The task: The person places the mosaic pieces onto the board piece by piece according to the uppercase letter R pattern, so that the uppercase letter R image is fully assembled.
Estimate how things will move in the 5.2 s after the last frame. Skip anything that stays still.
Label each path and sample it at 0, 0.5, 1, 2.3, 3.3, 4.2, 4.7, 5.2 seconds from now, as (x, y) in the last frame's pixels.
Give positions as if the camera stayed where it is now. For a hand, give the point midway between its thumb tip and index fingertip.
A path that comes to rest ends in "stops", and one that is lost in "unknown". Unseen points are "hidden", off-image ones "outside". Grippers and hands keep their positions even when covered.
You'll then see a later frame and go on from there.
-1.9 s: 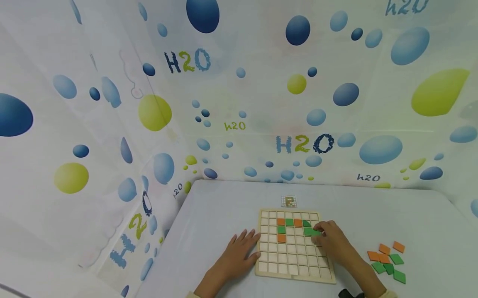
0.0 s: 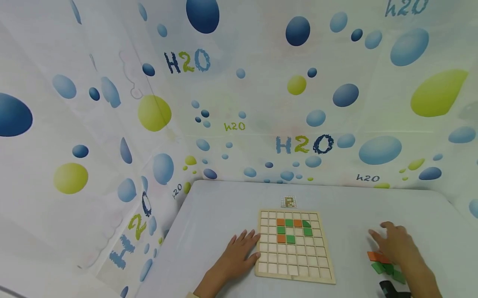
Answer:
orange square tile: hidden hidden (384, 234) (335, 238) (299, 240) stops
green square tile: (378, 267) (378, 267) (378, 267) (378, 267) (378, 267) (377, 267) (377, 266) (360, 268)

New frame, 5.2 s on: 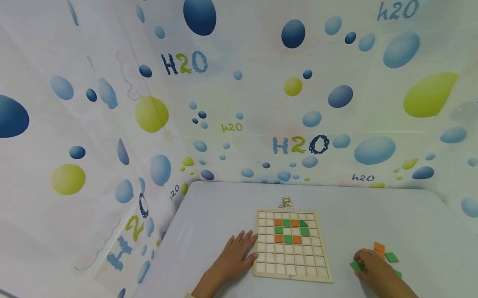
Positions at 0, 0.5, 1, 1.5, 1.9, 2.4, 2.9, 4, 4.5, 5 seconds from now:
green square tile: (356, 266) (347, 264) (346, 258) (344, 256) (344, 256) (344, 256) (344, 256) hidden hidden hidden
green quarter-circle tile: (386, 267) (386, 267) (386, 267) (375, 265) (366, 263) (350, 248) (346, 240) (315, 236) (307, 239) (306, 238)
right hand: (346, 269) (338, 266) (339, 261) unknown

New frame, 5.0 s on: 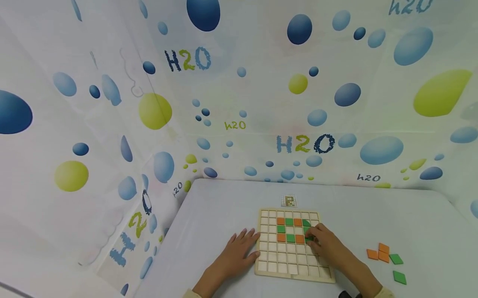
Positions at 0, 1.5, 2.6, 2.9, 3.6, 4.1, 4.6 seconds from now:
green square tile: hidden (337, 256) (336, 262) (330, 258) (288, 247) (281, 246) (281, 247)
right hand: (300, 242) (327, 254) (325, 263) (319, 260) (279, 249) (273, 250) (274, 248)

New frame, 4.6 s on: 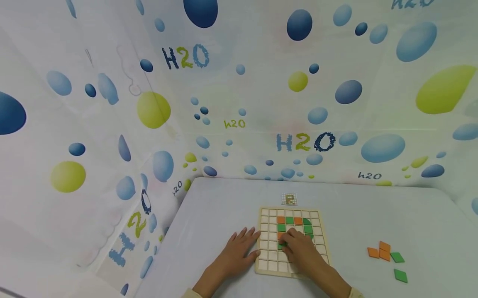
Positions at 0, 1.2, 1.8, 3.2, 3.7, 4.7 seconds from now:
orange square tile: (373, 252) hidden (354, 246) (302, 244) (293, 247) (292, 246)

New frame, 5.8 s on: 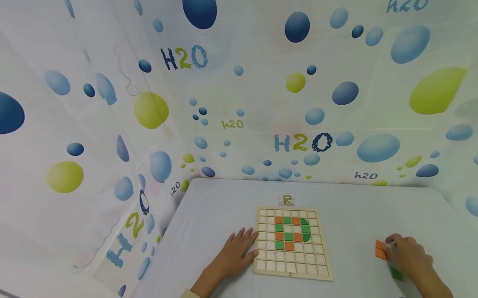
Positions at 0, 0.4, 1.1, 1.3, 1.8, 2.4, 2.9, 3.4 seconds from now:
orange square tile: (381, 245) (376, 242) (351, 244) (347, 246) (337, 250) (313, 245) (285, 253) (280, 255)
right hand: (376, 246) (362, 241) (343, 244) (339, 246) (330, 250) (305, 244) (277, 252) (273, 258)

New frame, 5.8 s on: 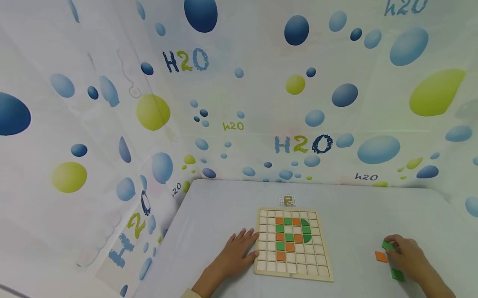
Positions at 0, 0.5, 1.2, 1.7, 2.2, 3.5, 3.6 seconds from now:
green square tile: (388, 246) (356, 239) (307, 250) (300, 257) stops
right hand: (376, 246) (347, 239) (299, 252) (292, 259) (294, 263) unknown

